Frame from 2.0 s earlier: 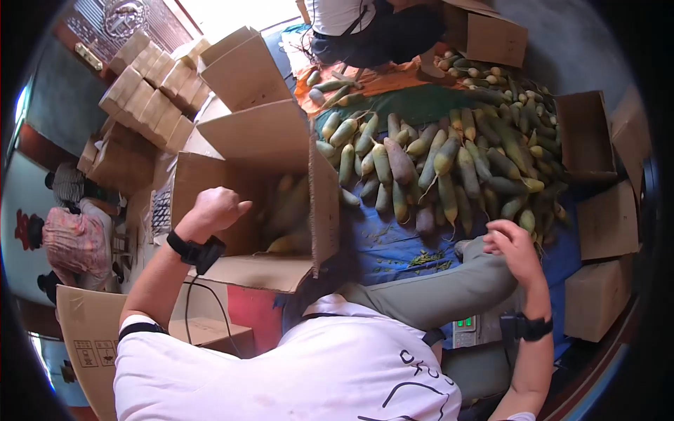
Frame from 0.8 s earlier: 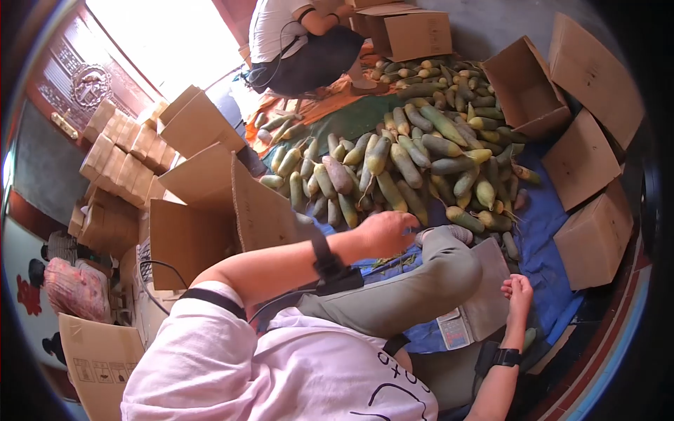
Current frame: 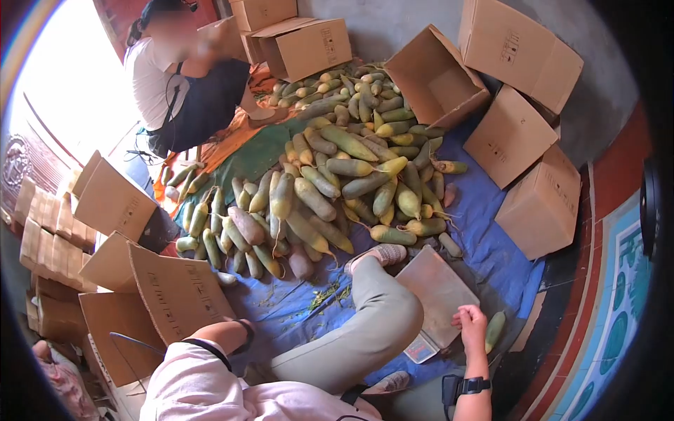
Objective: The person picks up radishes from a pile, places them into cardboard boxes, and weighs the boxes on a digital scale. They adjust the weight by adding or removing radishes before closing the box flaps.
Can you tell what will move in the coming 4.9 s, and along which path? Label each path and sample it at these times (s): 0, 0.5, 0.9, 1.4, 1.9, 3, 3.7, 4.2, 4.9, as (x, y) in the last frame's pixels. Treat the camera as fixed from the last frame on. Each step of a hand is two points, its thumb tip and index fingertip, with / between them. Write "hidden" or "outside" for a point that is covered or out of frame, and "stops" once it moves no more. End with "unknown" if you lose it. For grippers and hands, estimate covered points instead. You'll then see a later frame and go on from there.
cardboard box with radishes and printed flaps: hidden hidden hidden hidden (132, 320) (114, 284) stops
right hand: (462, 309)/(458, 309) (454, 307)/(450, 308) (455, 310)/(452, 313) (454, 311)/(451, 313) (453, 313)/(450, 317) (500, 364)/(497, 362) (502, 393)/(499, 390) (503, 397)/(501, 394) (535, 284)/(531, 285)

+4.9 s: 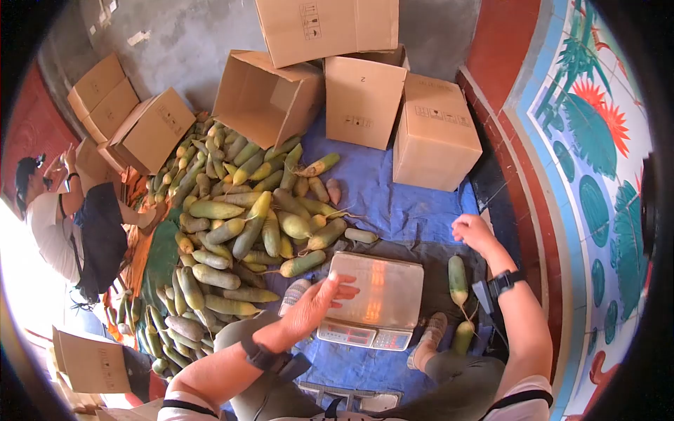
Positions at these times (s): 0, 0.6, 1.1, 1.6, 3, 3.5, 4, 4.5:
open brown cardboard box with handling symbols: (435, 134) (435, 134) (433, 135) (433, 130) (448, 172) (437, 182) (436, 194) (410, 222)
left hand: (331, 272)/(353, 279) (351, 241)/(363, 258) (348, 222)/(357, 236) (351, 225)/(360, 238) (348, 295)/(354, 291) (330, 270)/(336, 273) (325, 257)/(330, 261) (295, 251)/(313, 236)
right hand: (455, 227)/(453, 230) (431, 174)/(432, 168) (427, 151)/(429, 134) (425, 171)/(430, 150) (471, 181)/(478, 153) (481, 222)/(487, 214) (508, 192)/(517, 188) (496, 248)/(501, 241)

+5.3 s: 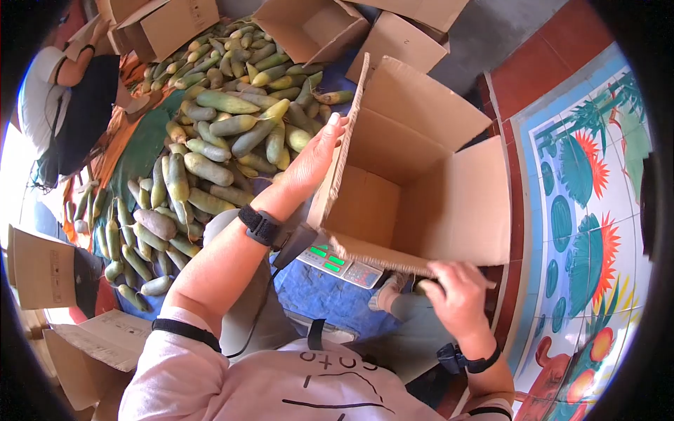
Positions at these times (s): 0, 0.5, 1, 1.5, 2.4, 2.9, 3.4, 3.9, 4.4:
open brown cardboard box with handling symbols: (411, 174) (421, 179) (437, 190) (444, 196) (405, 201) stops
green radish with yellow tip and long root: (178, 179) (178, 179) (178, 179) (178, 179) (178, 179) (178, 179) (178, 185) (169, 219) outside
left hand: (337, 117)/(351, 120) (345, 122)/(361, 126) (343, 122)/(368, 135) (330, 112)/(359, 127) (208, 128)/(232, 128) (191, 215)/(195, 223) (182, 198)/(185, 209) (121, 221)/(137, 257) outside
right hand: (433, 279)/(439, 265) (504, 247)/(512, 224) (503, 262)/(511, 240) (503, 281)/(508, 269) (482, 297)/(479, 293) (480, 295)/(478, 291) (478, 296)/(477, 290) (495, 300)/(493, 293) (402, 395)/(442, 345)

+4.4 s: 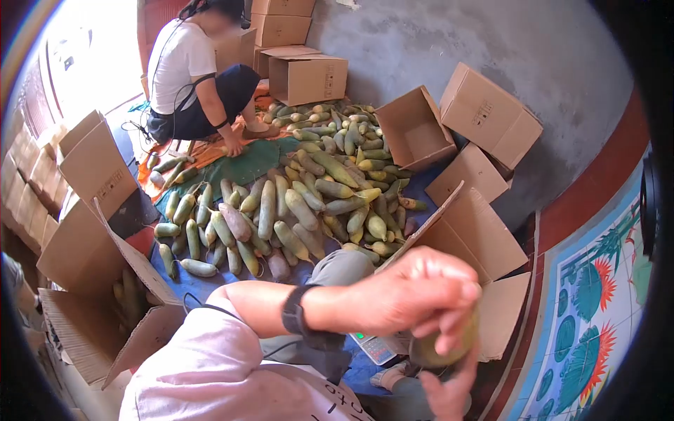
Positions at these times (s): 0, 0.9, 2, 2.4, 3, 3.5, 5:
open brown cardboard box with handling symbols: (463, 258) (449, 276) (445, 282) (455, 279) stops
green radish with yellow tip and long root: (444, 339) (470, 311) hidden hidden hidden hidden hidden
tapered yellow-green radish: (292, 241) (292, 241) (292, 241) (292, 241) (292, 241) (314, 242) (297, 261)
left hand: (474, 283)/(441, 325) (410, 279)/(407, 267) (411, 286)/(409, 272) (411, 284)/(413, 264) (379, 218)/(372, 202) (309, 245)/(303, 238) (311, 211)/(298, 196)
right hand: (428, 367)/(460, 337) (477, 332)/(488, 319) (478, 314)/(472, 312) (495, 349)/(503, 339) (471, 381)/(479, 374) (472, 377)/(477, 373) (471, 378)/(473, 375)

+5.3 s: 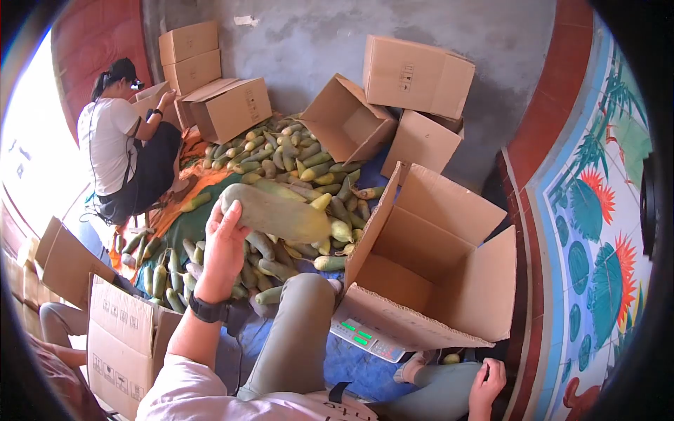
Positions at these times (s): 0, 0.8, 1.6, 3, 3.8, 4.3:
thick pale green radish: (274, 214) (410, 335) (458, 304) hidden hidden hidden
left hand: (237, 206)/(242, 194) (394, 314)/(399, 281) (370, 301)/(363, 277) (356, 296)/(352, 272) (224, 262)/(214, 249) (225, 277)/(220, 280)
right hand: (487, 367)/(487, 362) (407, 381)/(444, 335) (471, 313)/(488, 287) (473, 349)/(481, 333) (494, 350)/(511, 339) (489, 346)/(500, 339)

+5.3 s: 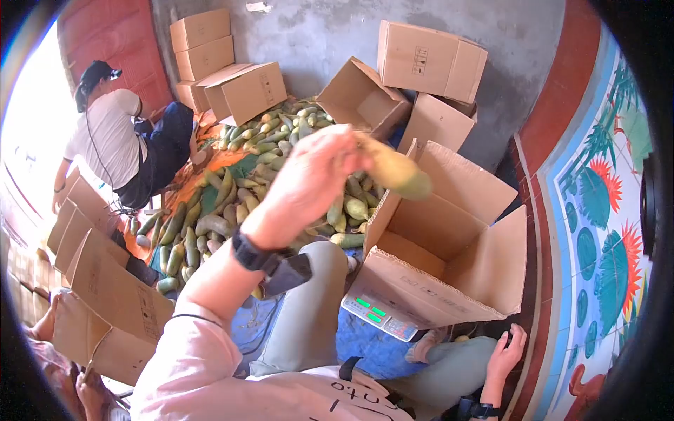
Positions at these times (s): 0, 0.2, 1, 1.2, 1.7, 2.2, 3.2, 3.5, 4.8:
yellow and green radish with thin root: (394, 168) (438, 220) (396, 272) hidden hidden hidden hidden (369, 280) (369, 280)
left hand: (347, 131)/(346, 155) (433, 181)/(433, 197) (398, 263)/(395, 262) (402, 259)/(406, 260) (386, 214)/(387, 192) (373, 231)/(373, 214) (364, 228)/(362, 217) (376, 230)/(372, 212) (287, 282)/(276, 272)

